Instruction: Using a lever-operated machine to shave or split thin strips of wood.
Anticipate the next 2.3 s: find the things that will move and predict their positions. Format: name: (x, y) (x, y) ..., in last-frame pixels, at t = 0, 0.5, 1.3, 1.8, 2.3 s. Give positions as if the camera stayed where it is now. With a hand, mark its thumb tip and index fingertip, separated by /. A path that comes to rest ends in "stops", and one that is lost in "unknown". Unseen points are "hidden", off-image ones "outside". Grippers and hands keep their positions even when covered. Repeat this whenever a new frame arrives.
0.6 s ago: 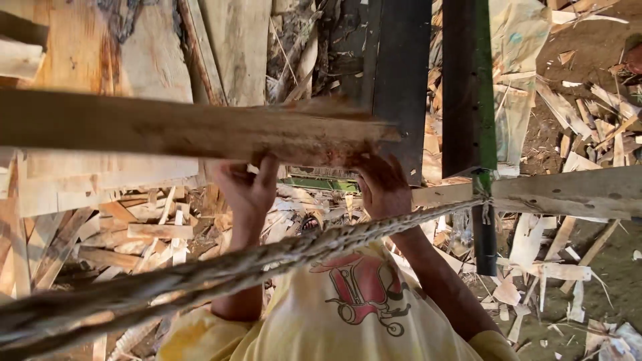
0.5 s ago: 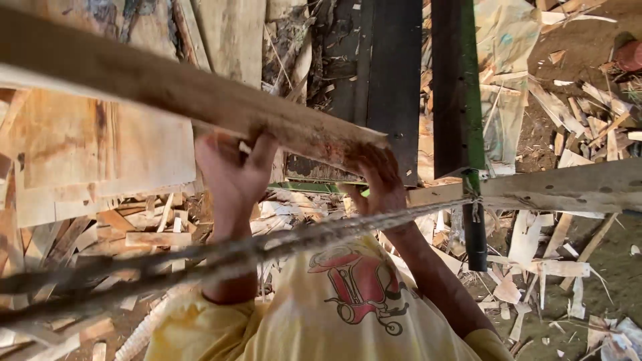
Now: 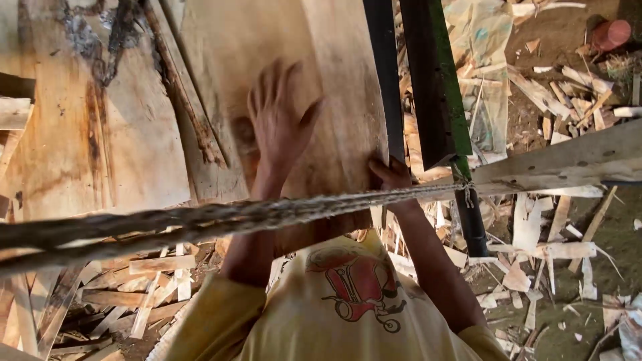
thin wooden sheet with a knot: (296, 115) (342, 122) (370, 104) (365, 95) (356, 98)
green cutter lever with black handle: (446, 115) (446, 115) (451, 116) (443, 110) (412, 113)
left hand: (327, 105)/(303, 79) (288, 200)/(294, 196) (342, 168)/(340, 144) (335, 135)/(332, 114) (328, 138)/(323, 117)
right hand: (377, 162)/(373, 154) (393, 179)/(391, 164) (452, 202)/(463, 176) (444, 195)/(459, 170) (405, 208)/(415, 198)

